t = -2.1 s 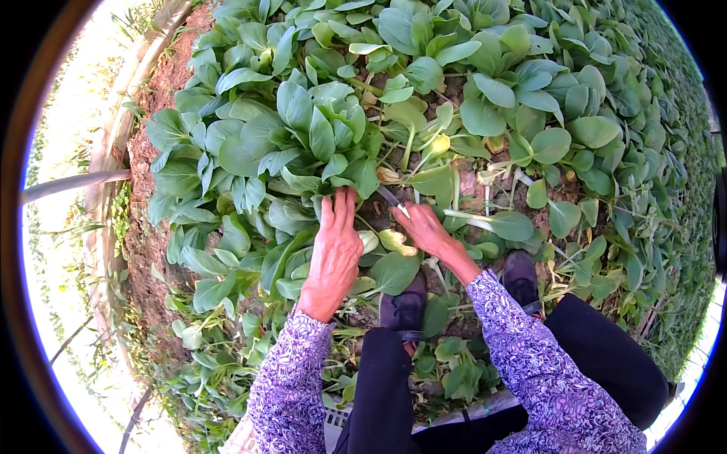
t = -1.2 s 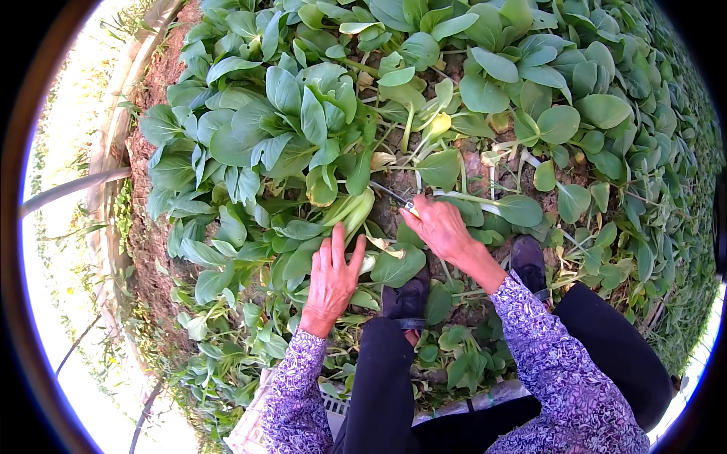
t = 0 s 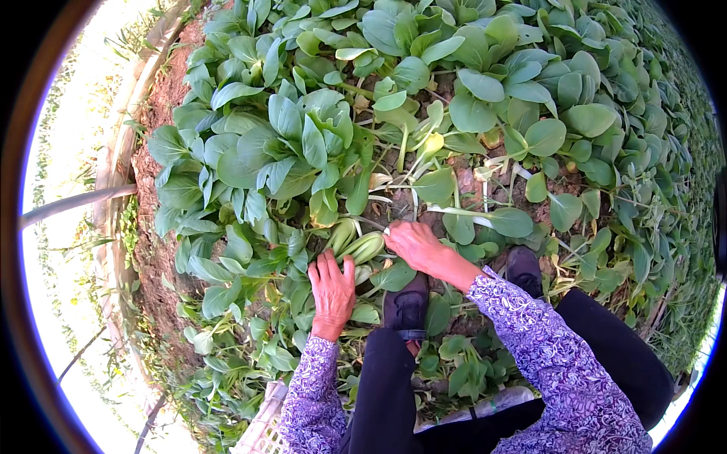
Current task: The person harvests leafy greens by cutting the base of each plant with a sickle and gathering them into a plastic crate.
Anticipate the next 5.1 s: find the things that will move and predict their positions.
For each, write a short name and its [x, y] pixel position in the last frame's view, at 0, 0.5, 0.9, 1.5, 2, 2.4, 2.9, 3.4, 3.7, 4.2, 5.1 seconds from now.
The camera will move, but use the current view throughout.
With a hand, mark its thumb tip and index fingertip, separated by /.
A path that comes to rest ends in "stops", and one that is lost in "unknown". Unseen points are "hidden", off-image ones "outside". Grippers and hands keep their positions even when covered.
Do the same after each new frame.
sickle with curved blade and wooden handle: [379, 227] [393, 168] [391, 168] [394, 175] [396, 182] [332, 174] [349, 162] [341, 164] [372, 175] [353, 206] hidden
bunch of thick-stemmed bok choy: [341, 254] [357, 244] [315, 220] [332, 225] [318, 241] [301, 222] [282, 184] [276, 190] [286, 201] [331, 368] outside
left hand: [345, 275]/[344, 257] [355, 269]/[366, 226] [317, 225]/[324, 207] [336, 235]/[340, 208] [323, 256]/[325, 241] [307, 229]/[309, 215] [282, 213]/[283, 204] [280, 216]/[281, 208] [284, 242]/[289, 222] [326, 408]/[338, 391] outside
right hand: [388, 242]/[398, 242] [399, 181]/[414, 180] [392, 176]/[409, 179] [395, 188]/[400, 187] [401, 194]/[416, 197] [350, 192]/[345, 178] [349, 177]/[361, 177] [339, 178]/[344, 182] [378, 191]/[393, 198] [361, 258]/[388, 223] unknown

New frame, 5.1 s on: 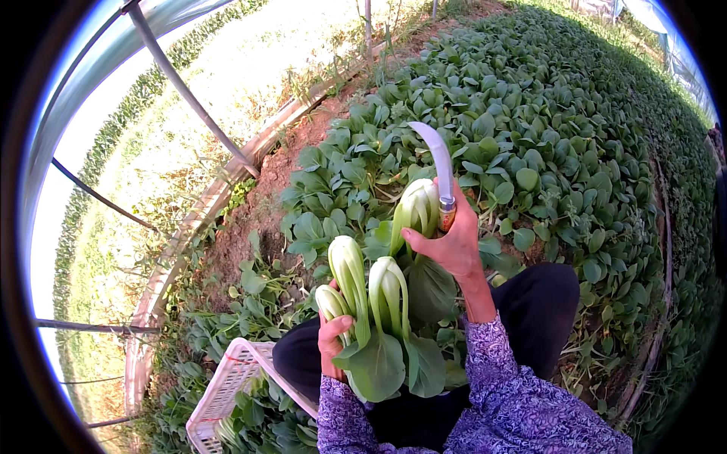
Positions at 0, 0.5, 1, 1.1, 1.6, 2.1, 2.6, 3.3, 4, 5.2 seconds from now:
sickle with curved blade and wooden handle: [444, 187] [414, 226] [305, 329] [284, 338] [241, 345] [309, 293] [356, 283] [412, 259] hidden [432, 294]
bunch of thick-stemmed bok choy: [381, 306] [368, 308] [313, 375] [301, 381] [269, 402] [302, 370] [332, 348] [343, 353] [336, 368] [319, 376]
left hand: [345, 319]/[344, 275] [354, 355]/[295, 316] [314, 413]/[260, 389] [307, 419]/[250, 396] [272, 425]/[250, 398] [288, 401]/[273, 363] [345, 379]/[305, 336] [334, 356]/[318, 333] [332, 376]/[317, 356] [296, 417]/[253, 361]
right hand: [405, 232]/[441, 169] [399, 297]/[412, 237] [323, 372]/[314, 310] [311, 380]/[300, 318] [253, 406]/[235, 366] [314, 368]/[287, 307] [338, 361]/[324, 293] [403, 273]/[410, 281] [380, 266]/[368, 248] [335, 356]/[314, 312]

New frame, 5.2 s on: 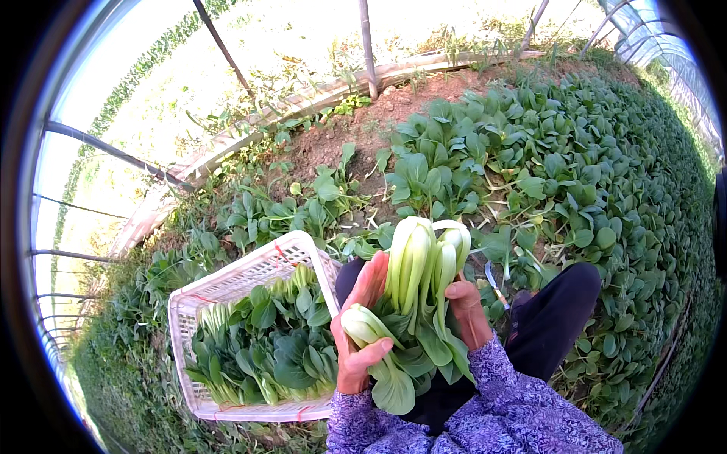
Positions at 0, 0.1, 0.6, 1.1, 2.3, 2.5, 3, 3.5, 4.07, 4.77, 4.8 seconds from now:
sickle with curved blade and wooden handle: [496, 289] [496, 289] [496, 289] [496, 289] [496, 289] [496, 289] [498, 287] [491, 285] [521, 250] [474, 225] [473, 225]
bunch of thick-stemmed bok choy: [411, 306] [401, 310] [332, 319] [284, 356] [246, 371] [266, 361] [254, 365] hidden hidden hidden hidden
bunch of slender bok choy: hidden hidden hidden hidden hidden hidden hidden hidden [470, 202] [453, 218] [452, 218]
left hand: [394, 342]/[369, 260] [389, 351]/[357, 274] [261, 414]/[227, 328] [262, 402]/[209, 341] [261, 386]/[229, 356] [270, 384]/[246, 360] [248, 392]/[224, 368] [281, 270]/[281, 250] [461, 199]/[469, 192] [442, 223]/[447, 217] [442, 223]/[447, 217]
right hand: [444, 294]/[428, 243] [435, 311]/[419, 255] [373, 303]/[367, 251] [303, 391]/[283, 327] [279, 383]/[264, 381] [290, 352]/[273, 344] [508, 292]/[512, 286] [490, 301]/[493, 301] [521, 265]/[516, 262] [471, 228]/[476, 237] [470, 227]/[474, 237]

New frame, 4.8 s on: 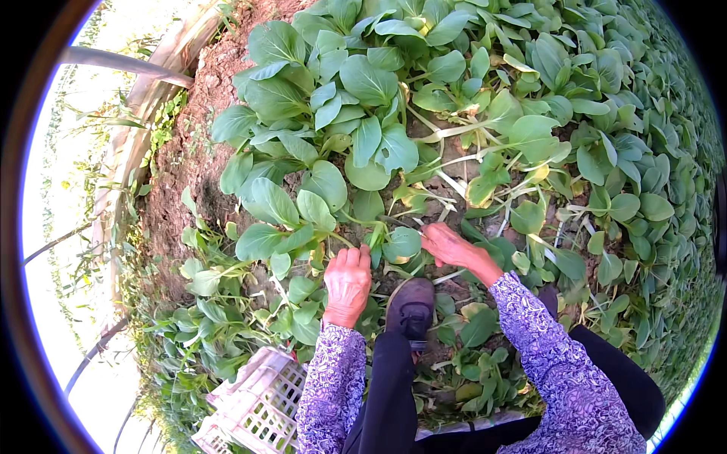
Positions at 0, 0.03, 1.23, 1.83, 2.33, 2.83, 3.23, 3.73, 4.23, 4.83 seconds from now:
sickle with curved blade and wooden handle: [416, 230] [414, 232] [456, 220] [465, 234] [356, 246] [354, 245] [365, 248] [406, 218] [354, 185] [351, 180]
bunch of slender bok choy: [375, 241] [373, 242] [375, 278] [374, 287] [301, 250] [325, 267] [295, 252] [284, 277] [299, 209] [298, 207]
left hand: [361, 264]/[363, 247] [361, 265]/[363, 247] [363, 293]/[362, 284] [372, 293]/[364, 285] [292, 253]/[296, 233] [323, 268]/[324, 254] [308, 261]/[307, 255] [300, 286]/[276, 270] [292, 210]/[289, 207] [296, 223]/[295, 219]
right hand: [413, 241]/[427, 245] [411, 242]/[425, 245] [431, 268]/[438, 230] [440, 281]/[445, 258] [347, 257]/[362, 260] [351, 262]/[357, 267] [352, 264]/[368, 271] [403, 242]/[418, 239] [354, 199]/[368, 201] [350, 187]/[360, 192]

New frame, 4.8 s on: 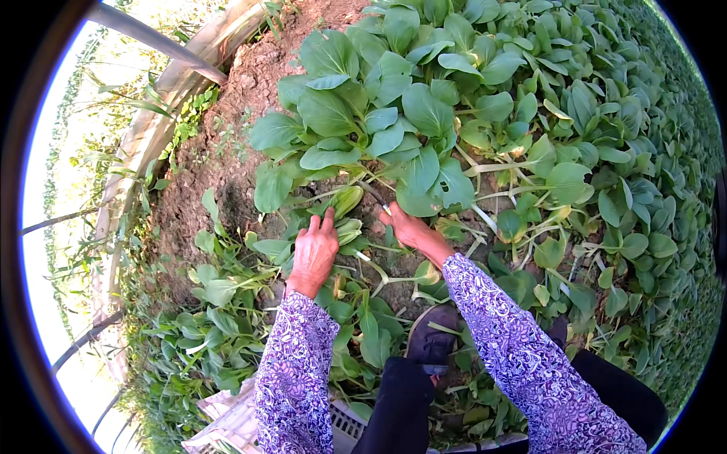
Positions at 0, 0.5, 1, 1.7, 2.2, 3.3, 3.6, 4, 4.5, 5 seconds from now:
sickle with curved blade and wooden handle: [382, 203] [391, 199] [381, 191] [398, 191] [369, 181] [387, 185] [427, 218] [490, 274] [609, 336] [618, 416]
bunch of slender bok choy: [329, 225] [331, 227] [335, 212] [342, 212] [334, 200] [333, 201] [336, 207] [413, 271] [526, 409] outside
left hand: [326, 241]/[325, 236] [328, 241]/[326, 235] [332, 236]/[331, 223] [336, 232]/[337, 222] [331, 219]/[332, 212] [333, 233]/[336, 229] [334, 239]/[336, 236] [396, 314]/[397, 304] [471, 452]/[492, 438] outside
right hand: [384, 210]/[392, 216] [391, 216]/[402, 222] [394, 212]/[388, 197] [401, 197]/[406, 198] [379, 209]/[376, 194] [391, 192]/[396, 198] [401, 192]/[408, 199] [493, 292]/[499, 293] [595, 358]/[586, 351] outside/[591, 425]

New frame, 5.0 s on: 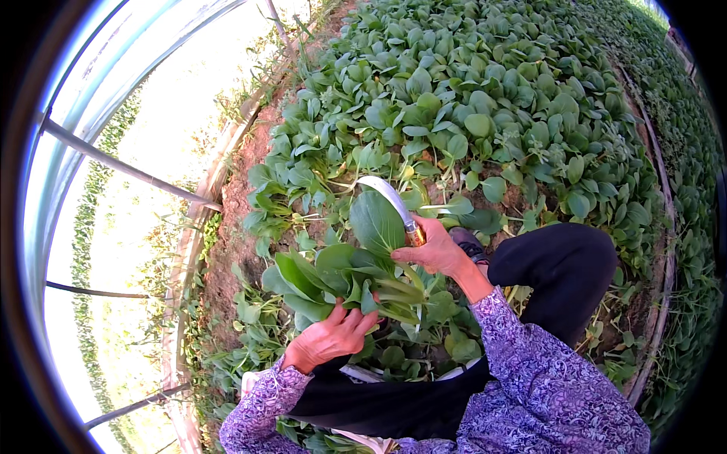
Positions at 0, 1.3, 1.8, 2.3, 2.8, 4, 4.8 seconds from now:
sickle with curved blade and wooden handle: [406, 217] [435, 250] [423, 250] [427, 248] [421, 288] hidden [494, 197]
bunch of slender bok choy: [354, 286] [384, 315] [395, 305] [399, 313] [372, 310] [398, 320] [405, 352]
left hand: [351, 324]/[364, 302] [368, 332]/[373, 314] [403, 313]/[387, 277] [405, 314]/[405, 295] [374, 306]/[379, 293] [408, 334]/[403, 297] [421, 361]/[405, 327]
right hand: [390, 255]/[390, 234] [424, 270]/[412, 242] [405, 277]/[397, 253] [416, 255]/[423, 271] [429, 299]/[437, 286] [430, 300]/[437, 294] [480, 236]/[476, 223]

